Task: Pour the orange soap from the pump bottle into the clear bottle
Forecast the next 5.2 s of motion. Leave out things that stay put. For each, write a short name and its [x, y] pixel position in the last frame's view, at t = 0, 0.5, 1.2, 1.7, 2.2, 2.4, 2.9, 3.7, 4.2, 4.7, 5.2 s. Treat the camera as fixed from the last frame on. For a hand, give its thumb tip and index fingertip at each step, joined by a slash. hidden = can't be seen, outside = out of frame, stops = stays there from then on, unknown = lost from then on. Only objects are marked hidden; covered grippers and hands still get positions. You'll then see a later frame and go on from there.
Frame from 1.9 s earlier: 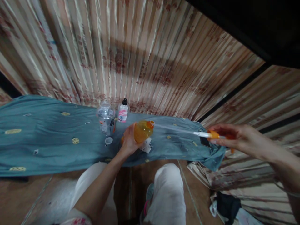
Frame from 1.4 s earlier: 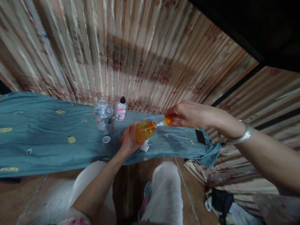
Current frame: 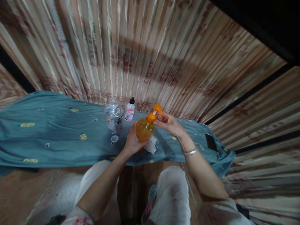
right hand: [153, 125]/[150, 116] [150, 125]/[150, 119] [148, 125]/[152, 121] [146, 126]/[152, 119] [149, 125]/[150, 121] [147, 125]/[152, 121] [148, 125]/[149, 119] [146, 125]/[147, 118] stops

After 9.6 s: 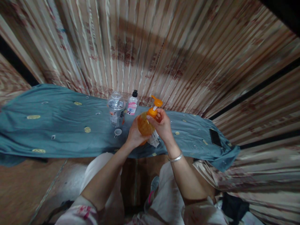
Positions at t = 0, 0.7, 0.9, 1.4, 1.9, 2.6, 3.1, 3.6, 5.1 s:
orange soap bottle: [145, 126] [145, 125] [145, 125] [145, 125] [145, 125] [145, 125] [145, 125] [145, 126] [148, 120]
right hand: [147, 117]/[153, 112] [148, 117]/[154, 108] [148, 116]/[151, 112] [148, 117]/[151, 110] [147, 117]/[151, 111] [148, 117]/[151, 110] [146, 116]/[152, 110] [147, 115]/[150, 111] [140, 124]/[155, 114]

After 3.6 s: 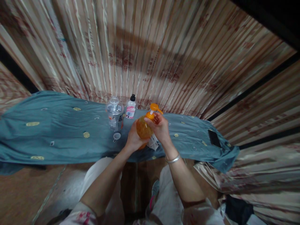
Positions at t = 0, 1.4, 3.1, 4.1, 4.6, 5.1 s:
orange soap bottle: [144, 129] [147, 123] [171, 108] [169, 110] [168, 111] [171, 111]
orange pump head with tube: [152, 111] [154, 110] [178, 95] [178, 96] [177, 97] [180, 97]
right hand: [145, 119]/[148, 114] [139, 127]/[153, 117] [169, 111]/[167, 103] [168, 115]/[170, 106] [165, 118]/[170, 110] [168, 112]/[168, 110]

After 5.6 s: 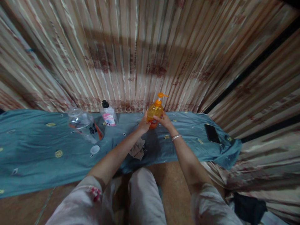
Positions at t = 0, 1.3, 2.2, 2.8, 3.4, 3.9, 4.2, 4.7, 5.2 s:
clear bottle with pink label: [109, 116] [109, 118] [121, 137] [130, 149] [130, 159] [131, 150] [130, 148] [129, 148] [128, 149]
black bottle cap: [105, 104] [105, 106] [127, 126] [142, 138] [142, 141] [138, 136] [138, 134] [137, 136] [136, 137]
left hand: [154, 122]/[152, 110] [112, 126]/[103, 117] [126, 142]/[119, 128] [133, 157]/[130, 138] [136, 167]/[136, 145] [134, 160]/[132, 140] [131, 158]/[130, 138] [130, 158]/[128, 138] [128, 159]/[127, 139]
right hand: [154, 116]/[156, 109] [109, 120]/[111, 113] [124, 138]/[129, 126] [135, 138]/[135, 135] [137, 140]/[136, 139] [141, 138]/[141, 134] [138, 137]/[141, 133] [138, 137]/[139, 132] [135, 138]/[138, 133]

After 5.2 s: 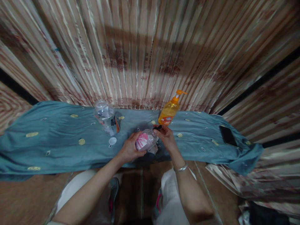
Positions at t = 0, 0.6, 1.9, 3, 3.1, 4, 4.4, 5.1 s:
clear bottle with pink label: [145, 141] [142, 142] [140, 141] [138, 132] [138, 132] [137, 131] [137, 131] [124, 130]
black bottle cap: [157, 128] [155, 128] [157, 126] [152, 127] [152, 127] [153, 128] [152, 128] [150, 128]
left hand: [144, 151]/[143, 132] [142, 152]/[141, 133] [140, 152]/[139, 134] [141, 141]/[134, 125] [141, 141]/[134, 125] [141, 141]/[133, 125] [140, 141]/[132, 124] [130, 140]/[119, 124]
right hand: [153, 131]/[155, 127] [150, 132]/[153, 127] [156, 128]/[156, 127] [150, 129]/[151, 126] [150, 130]/[151, 126] [151, 131]/[153, 125] [144, 132]/[143, 126] [127, 131]/[125, 129]

